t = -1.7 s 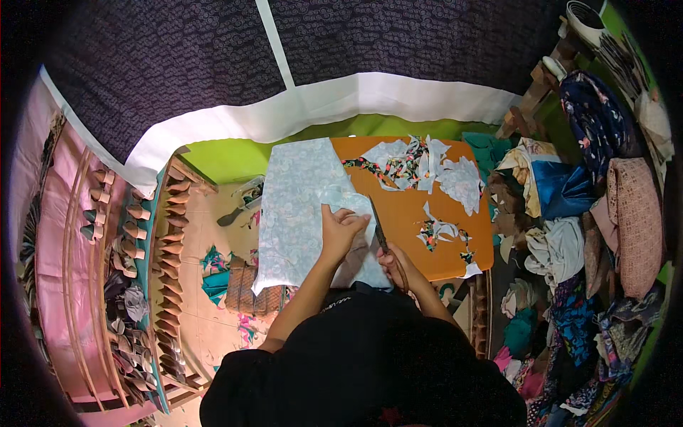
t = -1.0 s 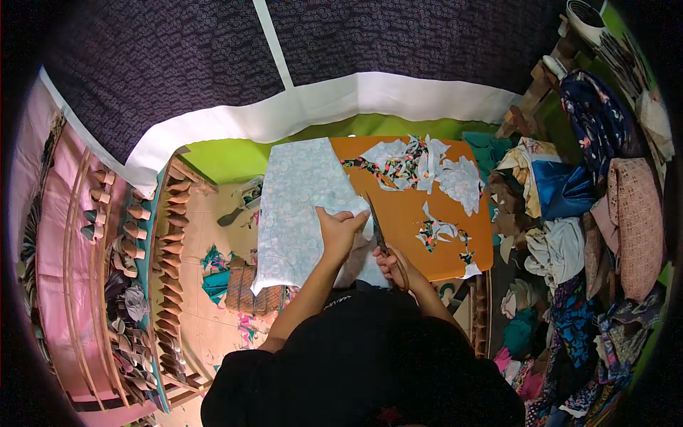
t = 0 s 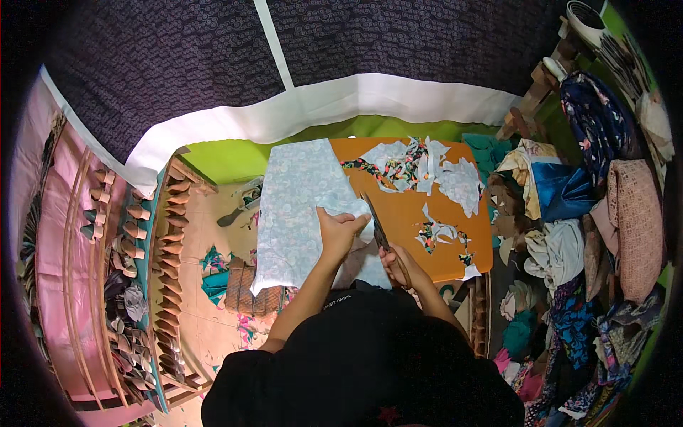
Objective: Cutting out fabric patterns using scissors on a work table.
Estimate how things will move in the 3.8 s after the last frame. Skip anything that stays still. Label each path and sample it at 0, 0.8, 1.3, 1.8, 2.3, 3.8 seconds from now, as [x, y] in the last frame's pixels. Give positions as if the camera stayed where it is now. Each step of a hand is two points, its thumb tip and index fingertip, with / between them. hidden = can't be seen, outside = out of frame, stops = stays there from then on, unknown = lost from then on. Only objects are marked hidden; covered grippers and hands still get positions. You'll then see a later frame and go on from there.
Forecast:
right hand: [383, 258]/[383, 254] [394, 256]/[386, 256] [391, 245]/[384, 259] [391, 245]/[384, 259] [391, 252]/[386, 257] [396, 248]/[384, 260]

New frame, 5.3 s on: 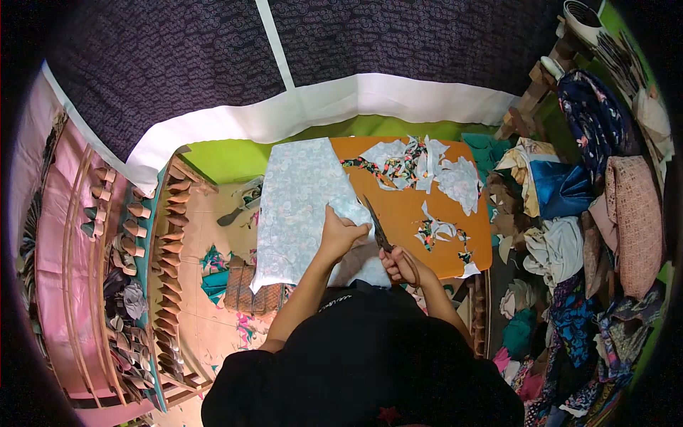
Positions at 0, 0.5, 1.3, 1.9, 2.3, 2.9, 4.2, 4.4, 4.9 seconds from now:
right hand: [394, 244]/[386, 260] [398, 251]/[385, 257] [392, 248]/[388, 262] [392, 247]/[390, 261] [385, 263]/[386, 262] [393, 247]/[377, 260] [387, 256]/[381, 257] stops

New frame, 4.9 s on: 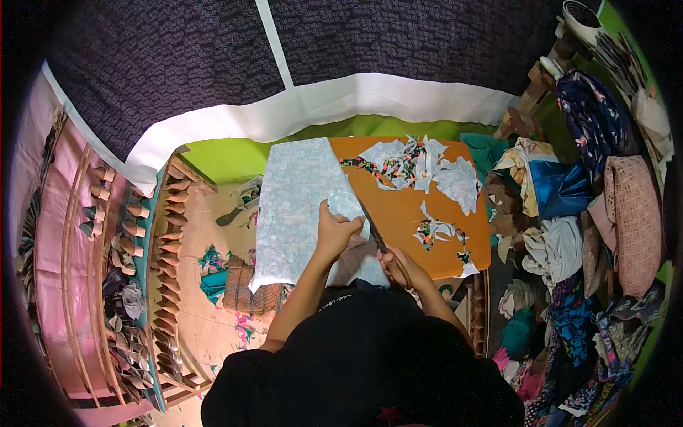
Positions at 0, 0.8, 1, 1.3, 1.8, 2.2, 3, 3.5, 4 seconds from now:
left hand: [361, 218]/[337, 202] [363, 225]/[335, 204] [363, 226]/[340, 205] [363, 228]/[342, 205] [363, 228]/[343, 205] [364, 231]/[344, 207] [361, 216]/[352, 208] [362, 217]/[348, 205] [363, 219]/[348, 204]

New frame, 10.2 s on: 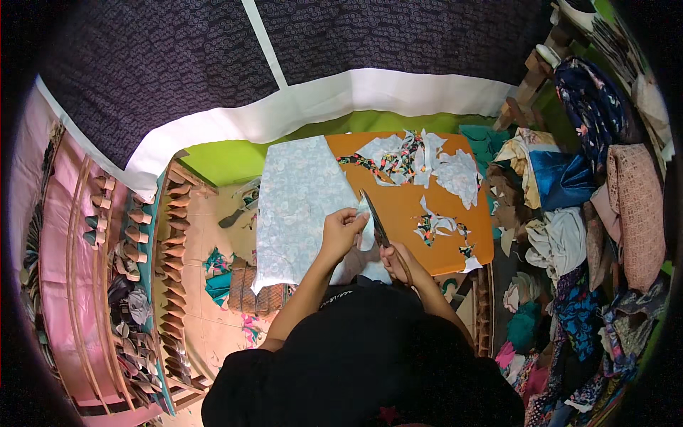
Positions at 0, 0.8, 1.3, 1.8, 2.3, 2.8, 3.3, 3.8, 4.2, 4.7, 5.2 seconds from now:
large metal scissors: [382, 235] [381, 239] [383, 237] [383, 236] [382, 236] [381, 237] [383, 238] [380, 240] [383, 237] [384, 237] [398, 228]
right hand: [388, 248]/[383, 254] [389, 243]/[379, 256] [389, 248]/[381, 256] [393, 249]/[381, 255] [390, 249]/[380, 254] [390, 244]/[380, 258] [392, 245]/[379, 259] [397, 253]/[375, 263] [397, 249]/[377, 256] [395, 241]/[382, 254] [388, 245]/[399, 243]

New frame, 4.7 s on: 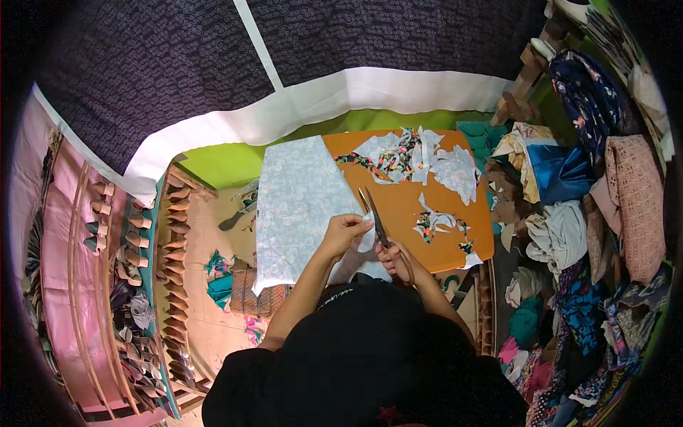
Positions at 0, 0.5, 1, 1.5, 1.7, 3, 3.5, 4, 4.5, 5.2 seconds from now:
large metal scissors: [382, 235] [396, 226] [398, 211] [379, 211] [376, 215] [367, 245] [366, 235] stops
small pale blue fabric piece: [367, 231] [357, 224] [359, 225] [361, 227] [359, 228] [342, 205] stops
left hand: [370, 223]/[368, 228] [358, 219]/[358, 222] [361, 216]/[362, 217] [367, 240]/[366, 213] [363, 238]/[361, 213] [341, 209]/[332, 208] [349, 214]/[337, 211] stops
right hand: [393, 238]/[381, 252] [387, 243]/[398, 241] [388, 229]/[403, 215] [373, 234]/[380, 219] [368, 233]/[376, 223] [366, 260]/[364, 266] [364, 241]/[362, 255] [371, 240]/[365, 254] [374, 246]/[363, 255] [373, 244]/[370, 258]

